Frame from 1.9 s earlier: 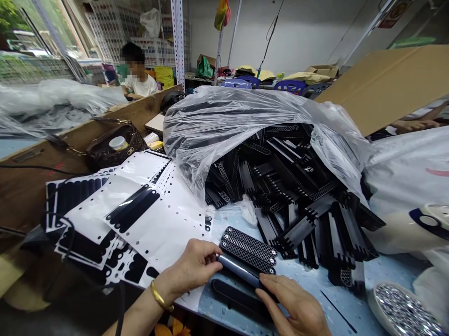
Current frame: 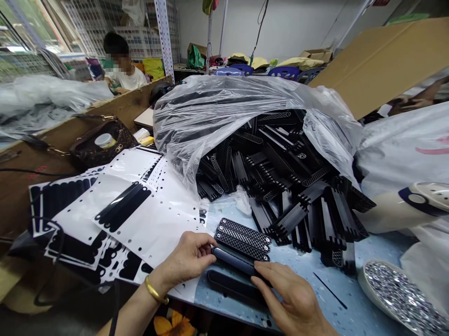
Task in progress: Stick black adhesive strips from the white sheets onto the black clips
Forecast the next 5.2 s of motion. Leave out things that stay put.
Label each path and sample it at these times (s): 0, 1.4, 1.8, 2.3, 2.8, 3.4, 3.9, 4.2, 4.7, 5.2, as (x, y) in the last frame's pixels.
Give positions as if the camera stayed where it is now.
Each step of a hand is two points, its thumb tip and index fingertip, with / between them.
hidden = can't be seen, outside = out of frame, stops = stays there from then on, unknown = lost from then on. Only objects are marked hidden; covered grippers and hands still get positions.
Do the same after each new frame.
black adhesive strip: (234, 261) (237, 263) (235, 264) (234, 263) (241, 268) (241, 266) (239, 264) (242, 267) (237, 262) (231, 265)
left hand: (213, 259)/(220, 253) (215, 247)/(218, 256) (215, 246)/(217, 256) (216, 247)/(217, 258) (216, 248)/(216, 257) (216, 246)/(216, 255) (216, 247)/(216, 256) (216, 247)/(217, 255) (215, 247)/(221, 255) (218, 251)/(225, 258)
right hand: (259, 272)/(251, 267) (257, 270)/(248, 268) (258, 275)/(249, 268) (258, 275)/(248, 265) (291, 278)/(282, 278) (258, 279)/(263, 274) (266, 261)/(272, 289) (270, 268)/(268, 278) (257, 262)/(264, 284) (236, 258)/(248, 270)

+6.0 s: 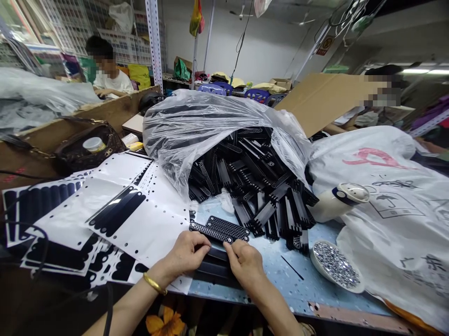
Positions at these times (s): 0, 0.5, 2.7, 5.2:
black adhesive strip: (217, 255) (228, 261) hidden (230, 254)
white sheet of black strips: (140, 227) (140, 227) (147, 228) (122, 226)
left hand: (209, 247)/(212, 252) (218, 248)/(213, 258) (119, 235)/(119, 246) (205, 283)/(211, 298)
right hand: (227, 240)/(231, 261) (238, 250)/(238, 266) (166, 258)/(163, 256) unknown

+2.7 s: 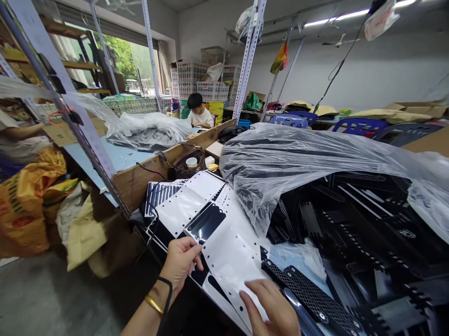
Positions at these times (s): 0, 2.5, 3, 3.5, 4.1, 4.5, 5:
white sheet of black strips: (223, 248) (203, 236) stops
black adhesive strip: hidden outside outside outside outside (326, 311) (331, 314)
black clip with lattice pattern: (291, 289) (291, 289) (291, 289) (291, 289) (291, 289) (293, 292) (302, 308)
left hand: (205, 243)/(201, 253) outside outside outside/(318, 334) outside/(295, 326) (271, 284)/(273, 275) (278, 297)/(275, 293)

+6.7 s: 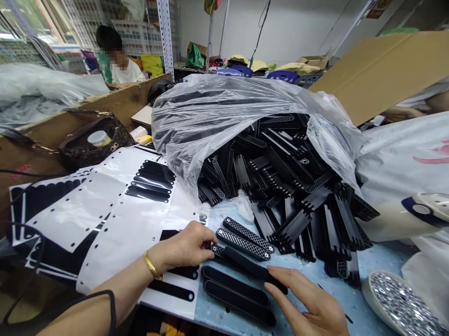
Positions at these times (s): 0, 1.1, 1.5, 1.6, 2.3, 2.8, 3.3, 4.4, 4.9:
black adhesive strip: (254, 269) (236, 260) (237, 260) (238, 261) (241, 259) (246, 260) stops
left hand: (208, 254)/(216, 253) (209, 253)/(217, 253) (209, 252)/(217, 254) (209, 252)/(217, 253) (213, 241)/(215, 251) stops
right hand: (271, 279)/(266, 272) (256, 268)/(251, 267) (256, 268)/(250, 267) (255, 269)/(250, 267) (258, 268)/(250, 268) (257, 268)/(252, 267) (257, 272)/(250, 267) (256, 276)/(251, 266) (272, 279)/(269, 273)

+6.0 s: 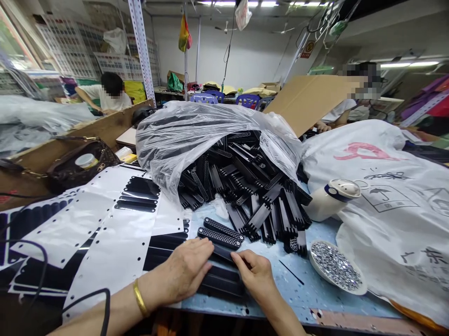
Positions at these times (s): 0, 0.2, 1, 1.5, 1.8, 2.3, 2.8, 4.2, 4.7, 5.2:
white sheet of black strips: (116, 243) (116, 243) (141, 244) (145, 290) (139, 311) (144, 310) (143, 309) (128, 202) (136, 212) (136, 212)
black adhesive strip: hidden hidden hidden hidden hidden hidden hidden hidden (198, 311) (224, 269)
left hand: (209, 265)/(220, 254) (192, 254)/(203, 245) (131, 299)/(136, 269) (121, 277)/(125, 257) (119, 288)/(114, 301) (122, 301)/(126, 313) (123, 292)/(127, 299) (102, 216)/(100, 211) (182, 281)/(176, 290) (201, 262)/(196, 261)
right hand: (232, 250)/(232, 263) (232, 250)/(236, 269) (152, 267)/(144, 257) (156, 278)/(147, 277) (150, 309)/(142, 300) (153, 321)/(139, 328) (149, 312)/(144, 307) unknown

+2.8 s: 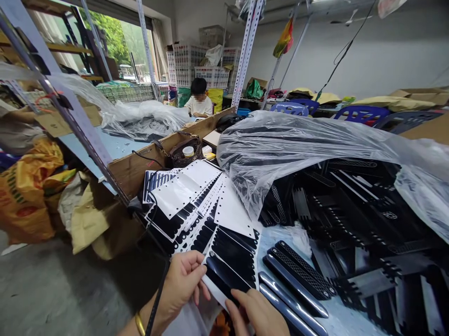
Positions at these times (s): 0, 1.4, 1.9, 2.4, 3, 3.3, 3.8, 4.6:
white sheet of black strips: (217, 289) (208, 193) (211, 204) stops
black adhesive strip: (295, 286) (295, 286) (295, 286) (295, 286) (295, 286) (296, 286) (292, 311) (292, 311)
black adhesive strip: hidden hidden (284, 335) (319, 316) (315, 306) (332, 305) (320, 297) (315, 293)
left hand: (215, 266)/(211, 273) (196, 198)/(192, 193) (268, 293)/(255, 296) (287, 288)/(278, 284) (293, 274)/(281, 270) (274, 257)/(271, 259) (271, 261)/(272, 263) (269, 263)/(277, 266)

